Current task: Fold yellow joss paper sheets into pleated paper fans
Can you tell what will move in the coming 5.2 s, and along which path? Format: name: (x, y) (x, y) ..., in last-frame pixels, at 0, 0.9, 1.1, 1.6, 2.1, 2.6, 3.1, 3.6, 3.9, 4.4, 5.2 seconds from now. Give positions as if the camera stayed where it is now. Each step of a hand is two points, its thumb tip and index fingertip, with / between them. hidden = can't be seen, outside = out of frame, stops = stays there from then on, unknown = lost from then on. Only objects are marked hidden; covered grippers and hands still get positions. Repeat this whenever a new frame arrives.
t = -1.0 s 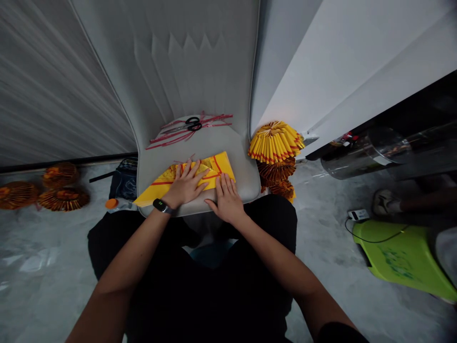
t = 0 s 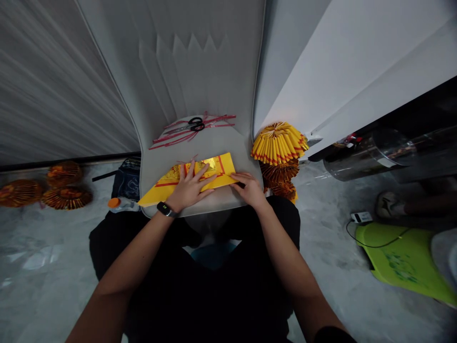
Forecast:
left hand: (212, 190)/(216, 176) (212, 186)/(215, 175) (209, 186)/(213, 173) (214, 185)/(201, 163) (208, 181)/(199, 161) (174, 173)/(174, 163) (176, 178)/(179, 168) (192, 190)/(192, 170) (194, 196)/(188, 168) (180, 199)/(178, 168) (175, 199)/(178, 172)
right hand: (231, 183)/(227, 175) (229, 190)/(228, 181) (214, 187)/(214, 173) (224, 199)/(230, 182) (220, 183)/(230, 177) (185, 204)/(181, 182) (181, 201)/(179, 180) (197, 195)/(193, 179) (202, 194)/(198, 177) (188, 202)/(185, 175) (180, 209)/(183, 172)

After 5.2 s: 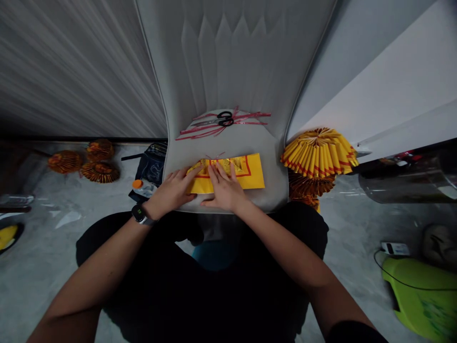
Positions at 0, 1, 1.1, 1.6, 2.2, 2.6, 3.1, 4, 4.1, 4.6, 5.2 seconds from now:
left hand: (194, 194)/(201, 167) (232, 173)/(235, 161) (232, 174)/(233, 160) (231, 176)/(231, 159) (235, 191)/(238, 174) (237, 190)/(238, 170) (233, 186)/(240, 175) (238, 192)/(246, 187) (239, 192)/(246, 185) stops
right hand: (198, 205)/(205, 168) (200, 218)/(213, 187) (200, 218)/(211, 189) (234, 184)/(231, 184) (248, 186)/(242, 182) (262, 185)/(262, 182) (260, 185)/(259, 184) (260, 189)/(263, 187) (260, 193)/(260, 188) (258, 184)/(259, 186) (254, 182)/(253, 186)

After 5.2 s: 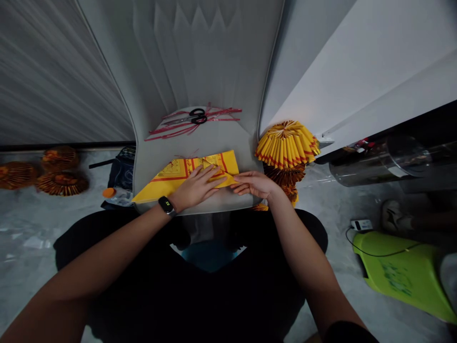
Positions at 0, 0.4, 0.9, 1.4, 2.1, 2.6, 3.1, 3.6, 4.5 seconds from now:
left hand: (218, 189)/(226, 179) (217, 190)/(223, 181) (215, 186)/(215, 169) (216, 186)/(203, 159) (213, 182)/(203, 160) (210, 180)/(203, 159) (216, 182)/(228, 174) (228, 183)/(225, 175) (134, 163)/(145, 173)
right hand: (231, 178)/(230, 182) (232, 181)/(233, 180) (230, 182)/(233, 180) (234, 179)/(229, 173) (223, 181)/(221, 175) (245, 194)/(241, 186) (242, 170)/(236, 167) (238, 167)/(232, 157) (200, 195)/(195, 175)

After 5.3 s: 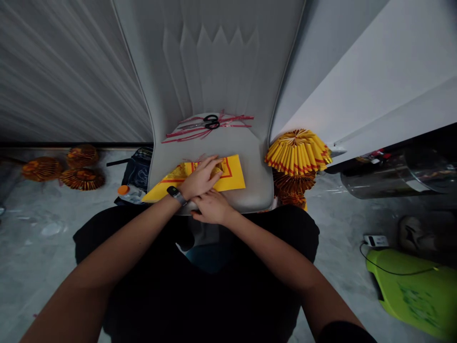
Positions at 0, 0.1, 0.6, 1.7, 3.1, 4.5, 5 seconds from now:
left hand: (220, 171)/(224, 162) (219, 170)/(222, 160) (190, 161)/(195, 157) (192, 159)/(195, 160) (219, 194)/(222, 175) (217, 193)/(222, 179) (217, 191)/(222, 179)
right hand: (192, 214)/(188, 198) (191, 215)/(188, 196) (196, 207)/(194, 185) (189, 203)/(197, 184) (233, 188)/(228, 184) (238, 182)/(238, 185) (235, 187)/(236, 184)

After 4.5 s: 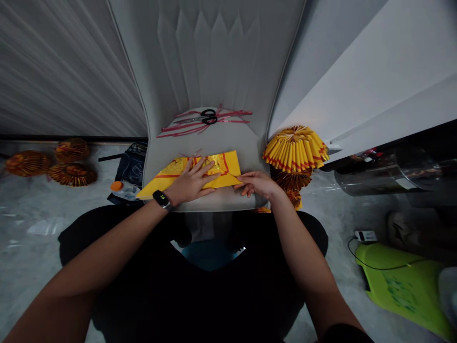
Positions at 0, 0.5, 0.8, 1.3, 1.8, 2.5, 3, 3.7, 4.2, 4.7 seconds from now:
left hand: (214, 190)/(220, 175) (214, 187)/(219, 176) (214, 187)/(214, 166) (219, 189)/(227, 181) (218, 188)/(222, 175) (218, 187)/(207, 160) (217, 186)/(207, 159) (215, 182)/(209, 160) (221, 177)/(224, 176) (217, 163)/(217, 167)
right hand: (235, 179)/(235, 181) (232, 183)/(233, 181) (232, 181)/(233, 181) (230, 181)/(231, 182) (230, 182)/(232, 183) (229, 178)/(227, 169) (219, 178)/(220, 170) (245, 182)/(241, 182) (227, 180)/(229, 175) (226, 178)/(230, 181)

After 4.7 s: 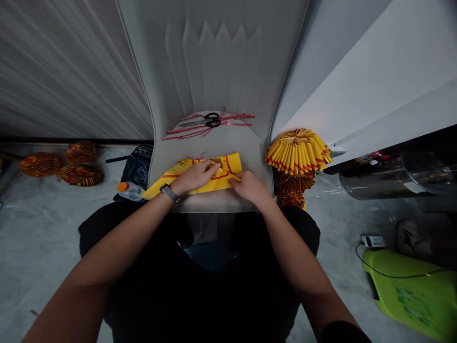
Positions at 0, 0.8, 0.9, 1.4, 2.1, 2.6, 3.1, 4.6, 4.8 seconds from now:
left hand: (220, 165)/(220, 169) (176, 170)/(180, 160) (180, 173)/(191, 163) (195, 178)/(198, 169) (219, 189)/(214, 170) (211, 190)/(205, 160) (213, 176)/(207, 156) (215, 188)/(217, 173) (215, 188)/(218, 173)
right hand: (229, 179)/(232, 183) (237, 168)/(239, 154) (236, 167)/(237, 155) (230, 170)/(230, 158) (229, 163)/(227, 153) (229, 163)/(228, 156) (232, 163)/(231, 149) (244, 182)/(235, 182) (251, 179)/(241, 179)

